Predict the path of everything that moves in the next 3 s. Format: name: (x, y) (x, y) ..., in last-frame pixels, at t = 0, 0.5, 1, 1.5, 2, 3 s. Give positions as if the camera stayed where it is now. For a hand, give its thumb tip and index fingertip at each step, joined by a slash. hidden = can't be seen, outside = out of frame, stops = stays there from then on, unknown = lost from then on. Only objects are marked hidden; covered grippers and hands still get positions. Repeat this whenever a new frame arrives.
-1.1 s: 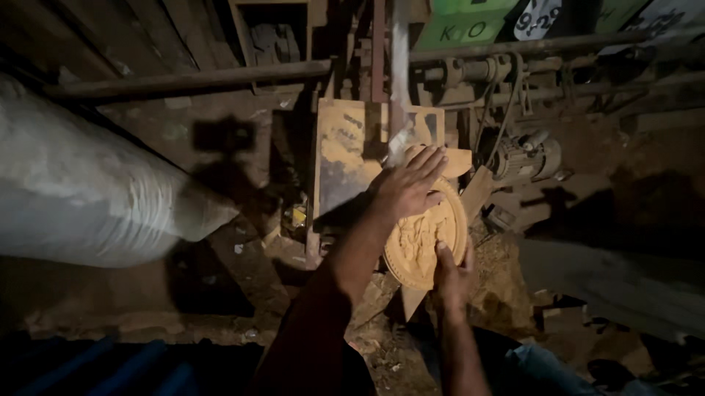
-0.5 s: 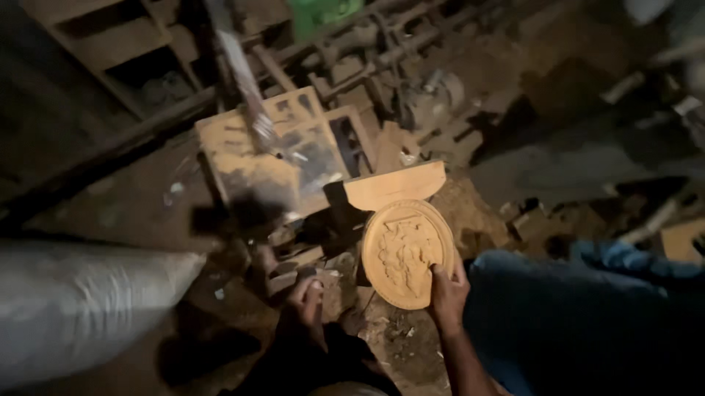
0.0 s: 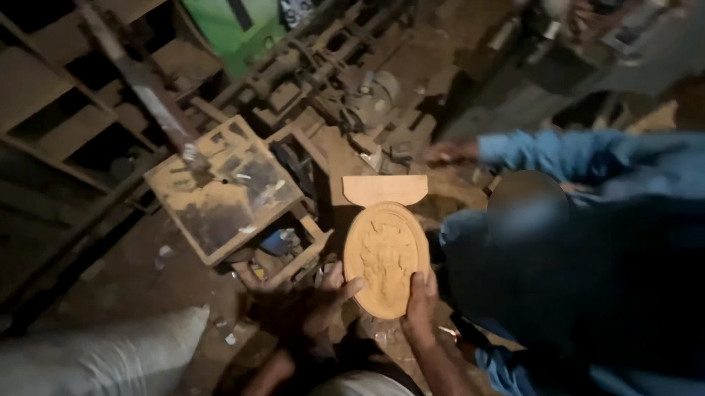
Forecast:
carved oval wooden plaque with base: (387, 249) (406, 252) (472, 196) hidden hidden hidden
long narrow wooden plank: (334, 176) (334, 176) (334, 176) (334, 176) (342, 194) (309, 246)
left hand: (358, 280)/(361, 267) (378, 281)/(378, 259) (332, 265)/(338, 258) (249, 333)/(245, 329) (271, 367)/(269, 371) outside
right hand: (419, 273)/(415, 260) (433, 282)/(430, 269) (415, 280)/(398, 279) (350, 259)/(364, 252) (355, 247)/(352, 250) (284, 338)/(291, 345)

